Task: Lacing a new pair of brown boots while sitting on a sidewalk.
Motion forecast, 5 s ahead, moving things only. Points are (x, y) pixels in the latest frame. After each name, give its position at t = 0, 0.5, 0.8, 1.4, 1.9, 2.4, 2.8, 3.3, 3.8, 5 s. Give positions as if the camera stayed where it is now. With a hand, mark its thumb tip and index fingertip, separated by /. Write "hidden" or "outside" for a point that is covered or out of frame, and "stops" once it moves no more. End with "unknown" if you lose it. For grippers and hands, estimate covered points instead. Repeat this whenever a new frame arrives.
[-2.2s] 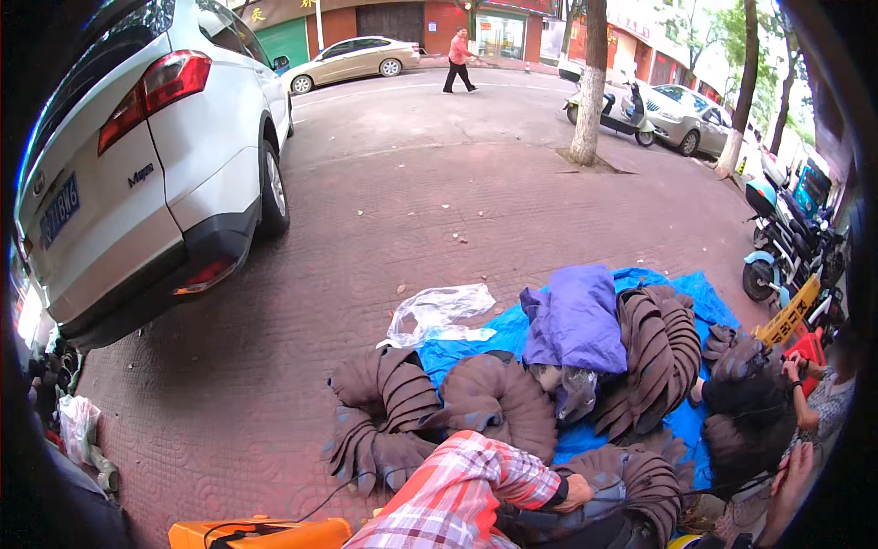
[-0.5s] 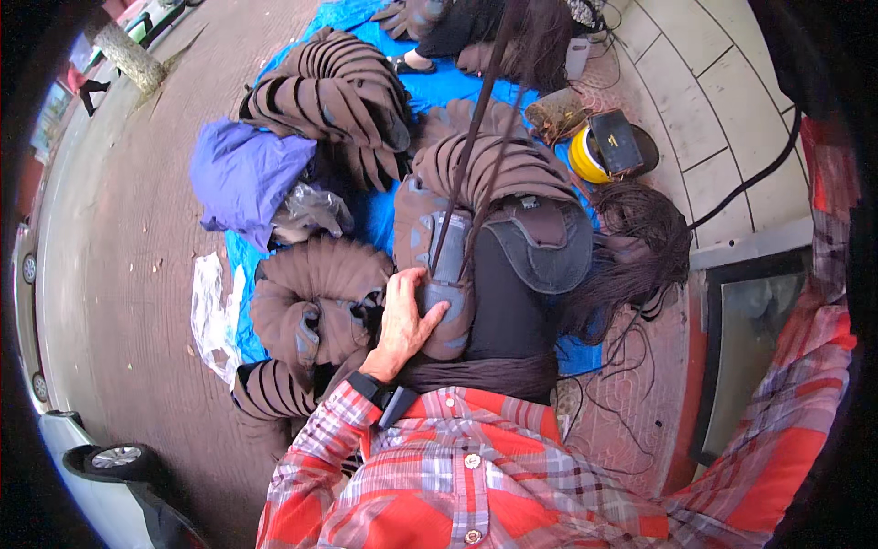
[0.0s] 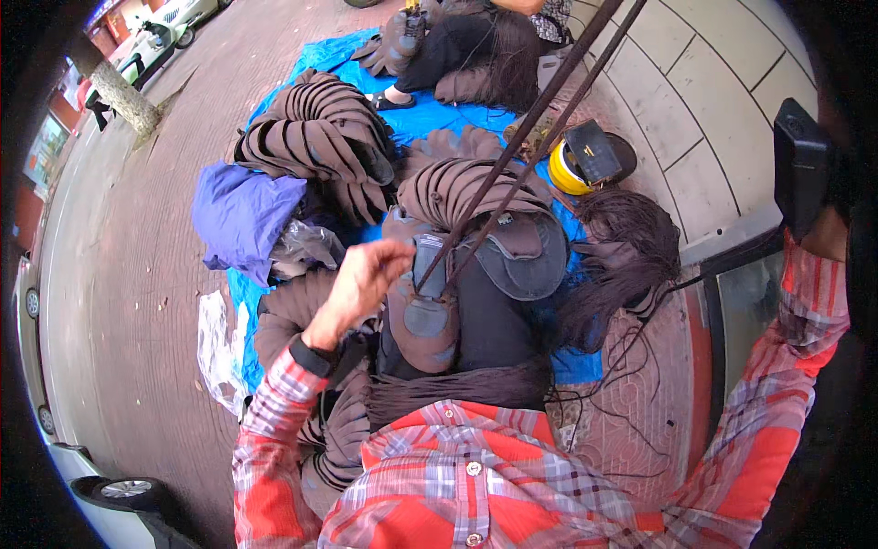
brown and grey boot upper: (423, 295) (423, 295) (423, 295) (428, 284) (430, 293) (429, 298) (429, 301) (423, 297) (412, 310) (409, 285)
dark brown shoelace: hidden (553, 244) (430, 288) (431, 293) (440, 295) (460, 274) (455, 293) (445, 284) hidden (385, 276)
left hand: (405, 263)/(409, 257) (541, 289)/(555, 270) (243, 231)/(252, 237) (408, 269)/(405, 255) (430, 244)/(421, 235) (452, 271)/(439, 273) (447, 281)/(443, 281) (432, 287)/(442, 285) (414, 329)/(417, 336) (194, 215)/(196, 214)

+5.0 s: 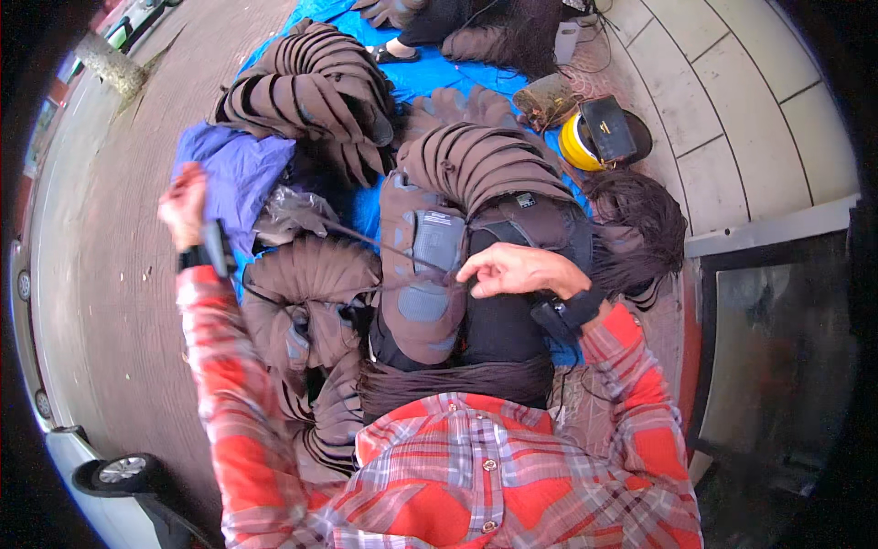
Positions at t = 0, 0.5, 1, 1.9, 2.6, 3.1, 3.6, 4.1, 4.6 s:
dark brown shoelace: (398, 254) (453, 269) (428, 261) (407, 301) (424, 252) (427, 258) (424, 260) (432, 243) (453, 243)
left hand: (193, 178)/(196, 176) (433, 262)/(429, 249) (392, 252)/(393, 250) (319, 182)/(321, 171) (413, 256)/(411, 254) (420, 255)/(415, 253) (417, 247)/(409, 258) (353, 233)/(369, 238) (393, 260)/(394, 244)
right hand: (479, 287)/(473, 280) (481, 264)/(474, 252) (454, 258)/(450, 246) (343, 352)/(348, 350) (441, 253)/(436, 247) (436, 253)/(428, 245) (431, 248)/(430, 252) (547, 216)/(549, 213) (637, 236)/(632, 230)

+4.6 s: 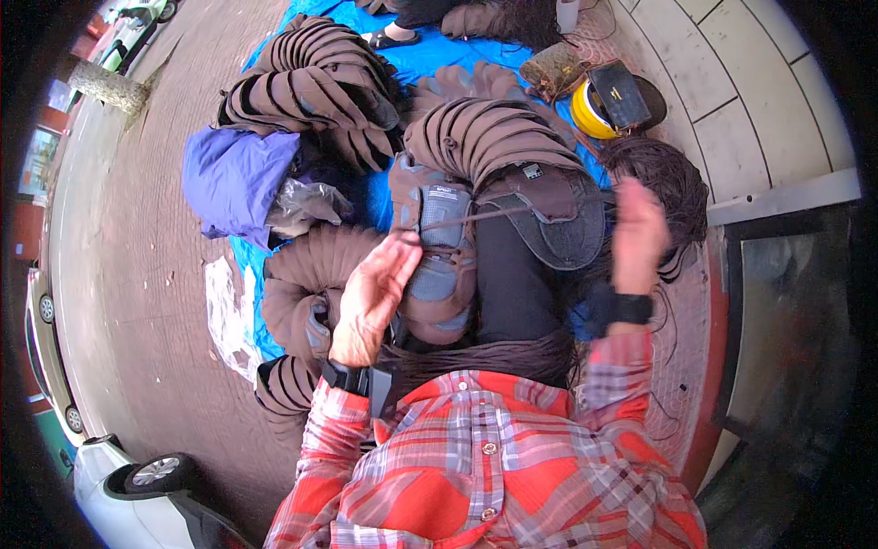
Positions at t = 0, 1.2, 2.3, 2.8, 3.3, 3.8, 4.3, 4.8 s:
dark brown shoelace: (446, 224) (462, 235) (430, 231) (437, 223) (430, 228) (436, 227) (429, 227) (431, 220)
left hand: (386, 249)/(386, 232) (453, 228)/(453, 225) (386, 196)/(385, 190) (394, 213)/(398, 221) (338, 207)/(342, 211) (340, 209)/(342, 212) (281, 197)/(284, 199) (224, 97)/(234, 96)
right hand: (642, 195)/(636, 189) (479, 237)/(479, 231) (457, 244)/(464, 237) (474, 226)/(476, 216) (486, 251)/(486, 242) (508, 256)/(507, 244) (484, 257)/(489, 246) (362, 155)/(358, 160)

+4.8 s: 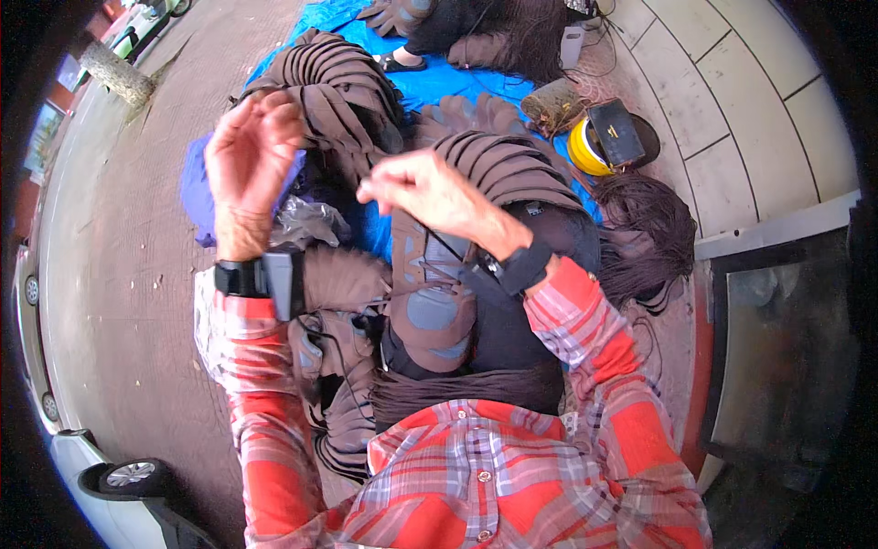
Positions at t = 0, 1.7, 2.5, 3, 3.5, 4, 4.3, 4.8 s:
brown and grey boot upper: (432, 281) (434, 279) (438, 260) (445, 282) (437, 279) (432, 279) (434, 279) (425, 283)
dark brown shoelace: (439, 254) (445, 265) (437, 264) (464, 269) (440, 265) (425, 265) (433, 263) (341, 267)
left hand: (242, 110)/(253, 112) (434, 248)/(457, 230) (412, 226)/(416, 233) (451, 259)/(442, 240) (432, 247)/(428, 241) (392, 255)/(389, 259) (369, 251)/(367, 251) (259, 272)/(261, 266)
right hand: (374, 186)/(368, 190) (459, 259)/(459, 253) (381, 309)/(377, 298) (475, 259)/(473, 257) (457, 261)/(457, 258) (457, 257)/(466, 263) (479, 244)/(478, 250) (393, 269)/(407, 280)

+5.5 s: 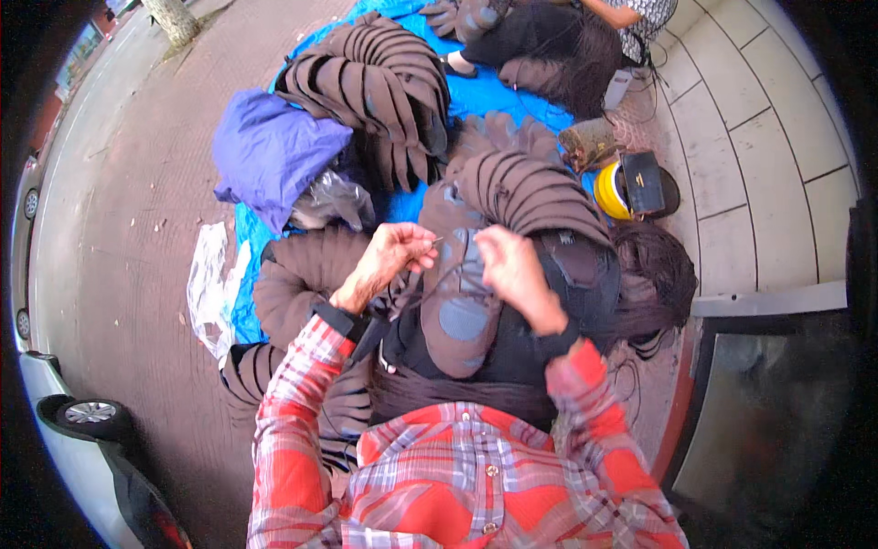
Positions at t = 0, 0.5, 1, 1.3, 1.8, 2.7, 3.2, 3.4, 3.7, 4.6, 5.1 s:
dark brown shoelace: (450, 268) (457, 263) (459, 265) (461, 253) (489, 249) (472, 268) (476, 278) (471, 279) (467, 279) (399, 282) (332, 293)
left hand: (429, 240)/(433, 239) (445, 245)/(439, 244) (447, 248)/(440, 257) (400, 218)/(415, 221) (430, 228)/(460, 219) (458, 244)/(464, 227) (454, 295)/(451, 285) (450, 276)/(446, 269) (438, 271)/(433, 264) (303, 246)/(305, 242) (201, 255)/(204, 259)
right hand: (471, 250)/(468, 245) (471, 250)/(462, 252) (467, 250)/(467, 250) (510, 239)/(509, 236) (623, 258)/(616, 260) (498, 273)/(497, 261) (510, 279)/(506, 273) (487, 301)/(484, 293) (480, 308)/(489, 295) (428, 282)/(430, 286) (418, 321)/(429, 322)

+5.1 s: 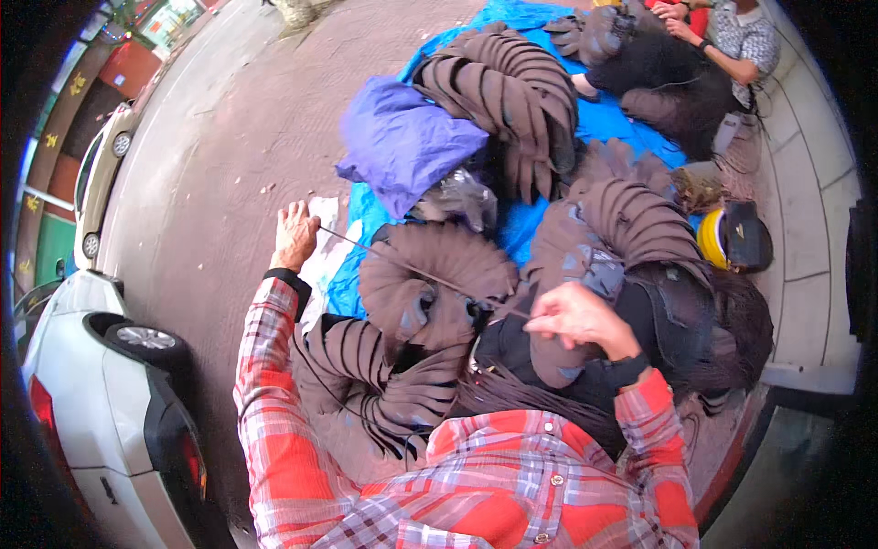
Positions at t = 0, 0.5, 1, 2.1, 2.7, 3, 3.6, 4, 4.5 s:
brown and grey boot upper: (571, 281) (571, 281) (577, 302) (570, 299) (587, 302) (594, 307) (594, 307) (585, 307) (588, 310)
dark brown shoelace: (446, 284) (473, 255) (566, 287) (563, 292) (601, 292) (614, 291) (576, 306) (584, 306) (595, 302)
left hand: (312, 224)/(314, 228) (507, 192)/(508, 195) (547, 285)/(542, 282) (558, 297)/(553, 300) (560, 309)/(569, 291) (560, 303)/(563, 296) (560, 298)/(581, 287) (559, 295)/(570, 281) (586, 300)/(583, 301)
right hand: (528, 326)/(537, 329) (456, 379)/(454, 367) (583, 302)/(576, 297) (580, 293)/(568, 293) (699, 291)/(699, 290) (693, 281)/(688, 270) (774, 393)/(773, 387) (777, 381)/(778, 372) (609, 317)/(610, 310)

